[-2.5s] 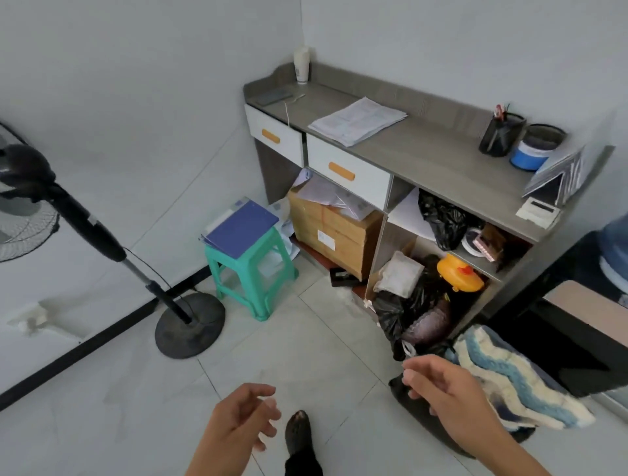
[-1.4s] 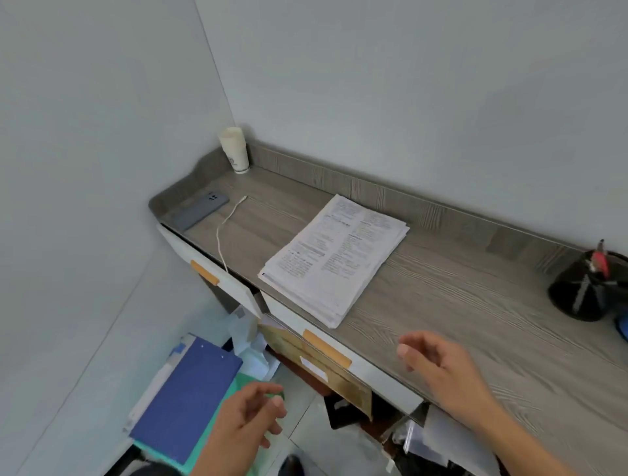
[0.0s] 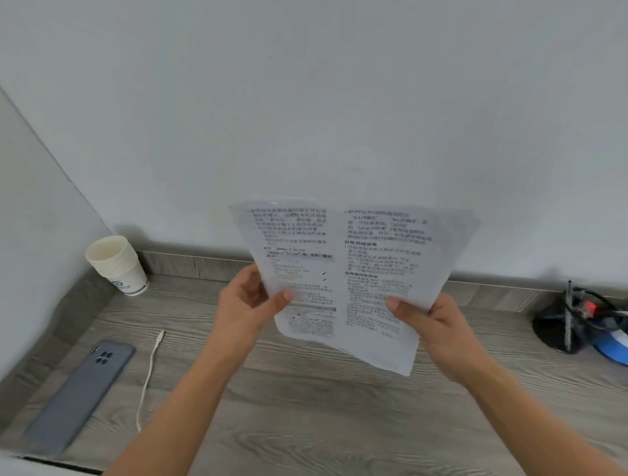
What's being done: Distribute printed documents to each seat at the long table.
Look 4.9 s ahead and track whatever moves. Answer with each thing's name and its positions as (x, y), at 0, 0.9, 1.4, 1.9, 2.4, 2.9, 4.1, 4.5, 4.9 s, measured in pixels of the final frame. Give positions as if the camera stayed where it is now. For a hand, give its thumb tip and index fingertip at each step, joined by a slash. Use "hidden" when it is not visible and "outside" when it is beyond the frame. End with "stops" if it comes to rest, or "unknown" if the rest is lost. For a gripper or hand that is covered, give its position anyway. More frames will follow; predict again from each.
stack of printed documents: (348, 280) (358, 341) (324, 441) outside hidden hidden hidden hidden hidden
left hand: (291, 297)/(282, 267) (325, 338)/(327, 326) (282, 473)/(281, 454) unknown
right hand: (390, 304)/(375, 284) (394, 345)/(384, 332) (360, 423)/(344, 419) outside unknown

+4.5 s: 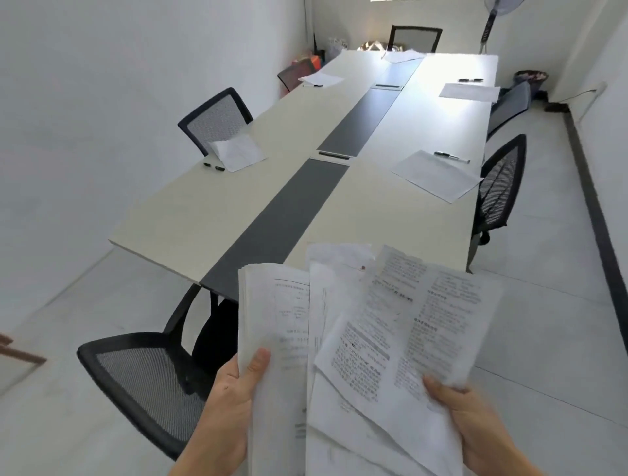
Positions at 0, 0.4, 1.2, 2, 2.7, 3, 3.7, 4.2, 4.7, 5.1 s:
stack of printed documents: (285, 368) (236, 338) (193, 269) (469, 293) outside outside outside (565, 133) (474, 145) (475, 159)
handout with two-column text: (407, 343) (332, 272) (283, 262) stops
handout with text and a wedge-shaped graph: hidden hidden hidden hidden outside outside outside (594, 126) (479, 129) (440, 180)
left hand: (269, 351)/(285, 343) (188, 333)/(202, 326) (170, 263)/(186, 263) (418, 261)/(425, 276) outside outside outside (553, 131)/(557, 136) (461, 144)/(463, 141) (466, 159)/(464, 158)
right hand: (419, 382)/(410, 372) (345, 269)/(345, 262) (290, 267)/(303, 265) (528, 303)/(512, 301) outside outside outside (614, 127)/(596, 133) (482, 125)/(479, 124) (439, 174)/(434, 176)

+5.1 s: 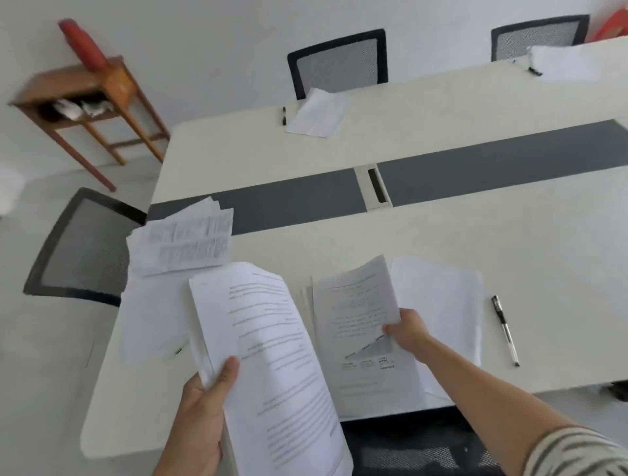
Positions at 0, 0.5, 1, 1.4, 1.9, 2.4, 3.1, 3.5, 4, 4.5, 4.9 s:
stack of printed documents: (272, 373) (354, 344) outside outside outside outside outside outside outside outside outside
handout with text and a wedge-shaped graph: (361, 339) (406, 354) stops
left hand: (238, 356)/(248, 351) (329, 328)/(344, 320) (598, 399)/(616, 418) outside outside outside outside outside outside outside outside
right hand: (388, 331)/(379, 326) (424, 332)/(408, 341) outside outside outside unknown

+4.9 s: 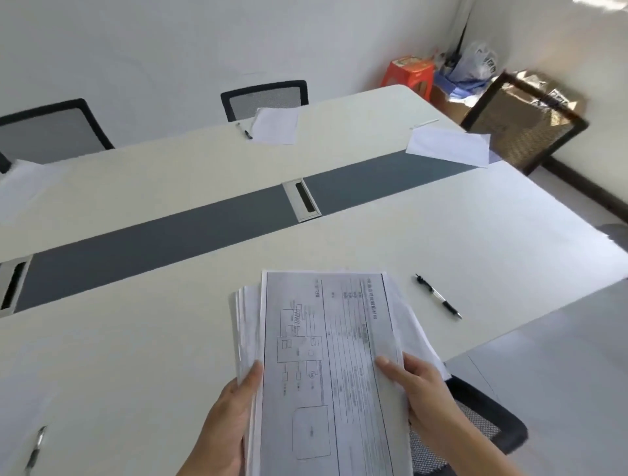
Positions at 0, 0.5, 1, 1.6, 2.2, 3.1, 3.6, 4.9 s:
stack of printed documents: (329, 373) (583, 403) outside outside outside outside outside outside
handout with a diagram form: hidden (586, 409) outside outside outside (577, 161) (493, 185) (485, 194)
left hand: (265, 359)/(286, 363) (532, 369)/(518, 373) outside outside outside outside outside outside
right hand: (377, 363)/(371, 367) outside outside outside outside (591, 136)/(581, 138) (500, 162)/(493, 165) outside

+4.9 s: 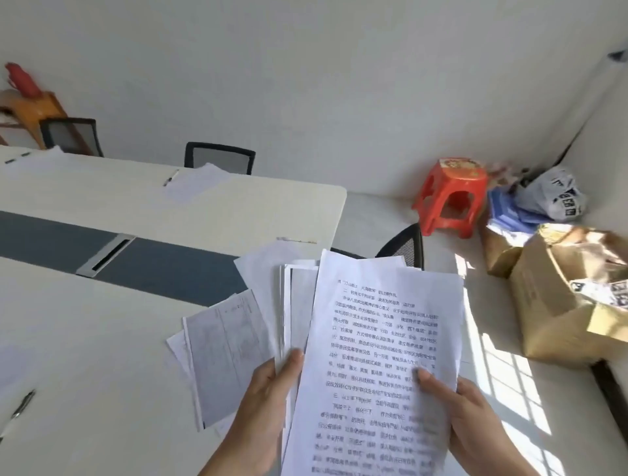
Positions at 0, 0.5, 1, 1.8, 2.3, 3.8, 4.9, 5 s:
stack of printed documents: (368, 368) (573, 335) (572, 220) (514, 143) (451, 123) (283, 87) (245, 105) (251, 117)
handout with dense Chinese text: hidden (578, 349) (600, 234) (529, 141) (460, 123) (286, 78) (228, 116) (225, 119)
left hand: (310, 346)/(310, 348) (521, 308)/(513, 314) (537, 200)/(524, 208) (483, 142)/(489, 144) (440, 116)/(433, 124) (279, 88)/(273, 90) (241, 96)/(245, 114) (247, 114)/(251, 119)
right hand: (415, 380)/(400, 378) (612, 349)/(614, 343) outside (549, 140)/(534, 151) (473, 124)/(471, 126) (300, 75)/(293, 91) (223, 118)/(223, 120) (217, 121)/(218, 124)

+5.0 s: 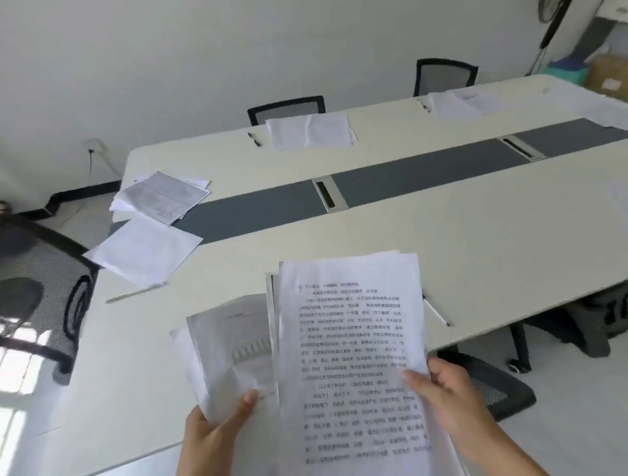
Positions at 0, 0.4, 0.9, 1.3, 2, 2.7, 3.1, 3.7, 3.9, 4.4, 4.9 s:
stack of printed documents: (240, 378) (182, 392) (272, 366) (451, 375) outside outside outside (598, 226) (581, 239) (571, 237) (571, 237)
handout with dense Chinese text: (355, 365) (294, 305) (301, 316) (301, 316) hidden hidden hidden hidden hidden hidden hidden
left hand: (263, 385)/(255, 391) (150, 378)/(145, 385) (249, 351)/(259, 340) (469, 362)/(453, 340) outside outside outside outside outside outside outside
right hand: (405, 377)/(394, 371) (331, 309)/(325, 305) (346, 328)/(346, 330) (518, 402)/(496, 390) outside outside outside outside (627, 221)/(620, 225) outside outside

